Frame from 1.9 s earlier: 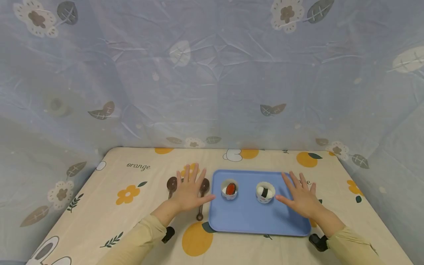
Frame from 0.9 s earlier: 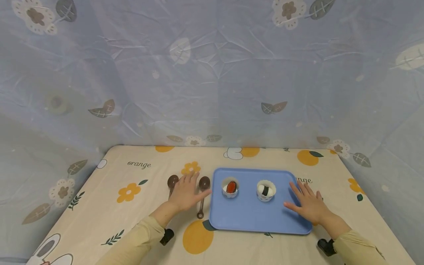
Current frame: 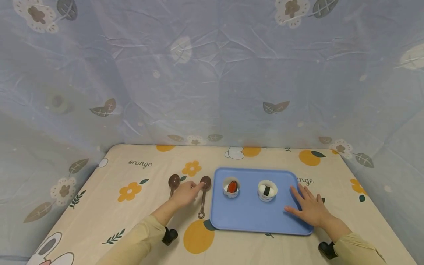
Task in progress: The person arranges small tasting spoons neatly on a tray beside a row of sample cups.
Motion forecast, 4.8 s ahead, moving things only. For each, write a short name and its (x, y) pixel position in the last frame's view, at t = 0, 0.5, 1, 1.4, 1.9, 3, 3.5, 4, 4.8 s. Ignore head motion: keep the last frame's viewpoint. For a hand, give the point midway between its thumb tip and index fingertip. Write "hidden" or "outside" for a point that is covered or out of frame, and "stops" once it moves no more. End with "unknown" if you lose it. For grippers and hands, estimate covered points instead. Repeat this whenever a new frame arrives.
brown plastic spoon: (204, 195) (204, 195) (204, 195) (203, 195) (203, 195) (204, 195) (205, 194) (206, 191) (209, 187)

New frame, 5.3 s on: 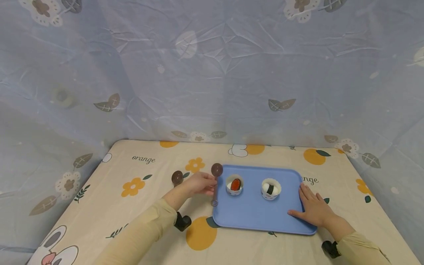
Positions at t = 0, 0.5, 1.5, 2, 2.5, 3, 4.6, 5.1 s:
brown plastic spoon: (216, 184) (220, 183) (228, 182) (231, 182) (235, 182) (239, 183) (253, 189) (254, 191)
left hand: (209, 181) (213, 180) (221, 180) (225, 180) (228, 180) (232, 180) (246, 186) (246, 189)

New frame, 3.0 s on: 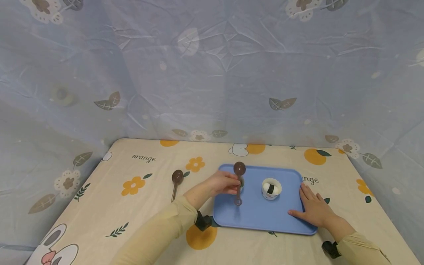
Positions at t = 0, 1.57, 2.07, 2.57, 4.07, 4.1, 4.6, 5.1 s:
brown plastic spoon: (239, 183) (254, 188) (254, 190) (255, 192) (253, 200) stops
left hand: (232, 180) (247, 186) (247, 189) (247, 190) (244, 198) (244, 198) (244, 197) (243, 195)

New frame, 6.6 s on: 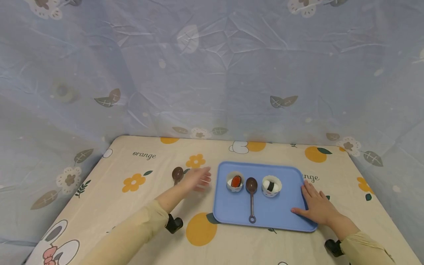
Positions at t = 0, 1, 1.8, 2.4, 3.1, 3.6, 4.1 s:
left hand: (203, 170) (176, 169) (164, 173) (167, 178) (170, 182) stops

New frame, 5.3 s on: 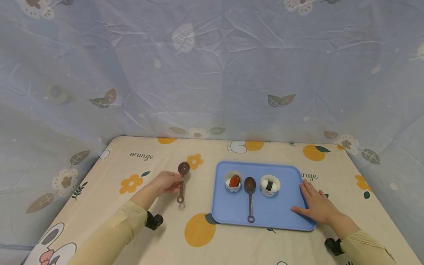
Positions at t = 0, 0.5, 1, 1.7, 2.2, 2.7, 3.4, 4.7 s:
brown plastic spoon: (182, 182) (186, 181) (189, 180) (193, 179) (197, 178) (200, 177) (205, 175) (233, 178)
left hand: (178, 178) (181, 177) (185, 176) (189, 175) (192, 173) (195, 173) (199, 172) (227, 174)

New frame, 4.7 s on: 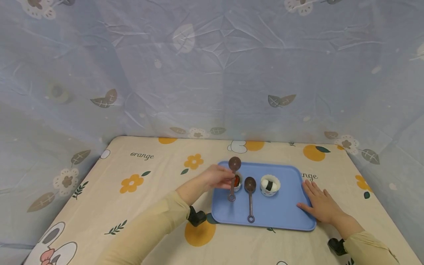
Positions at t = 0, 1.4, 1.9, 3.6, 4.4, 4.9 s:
brown plastic spoon: (233, 178) (265, 182) (277, 186) (294, 199) (292, 202) (291, 203)
left hand: (227, 174) (257, 178) (269, 181) (285, 197) (283, 199) (283, 200)

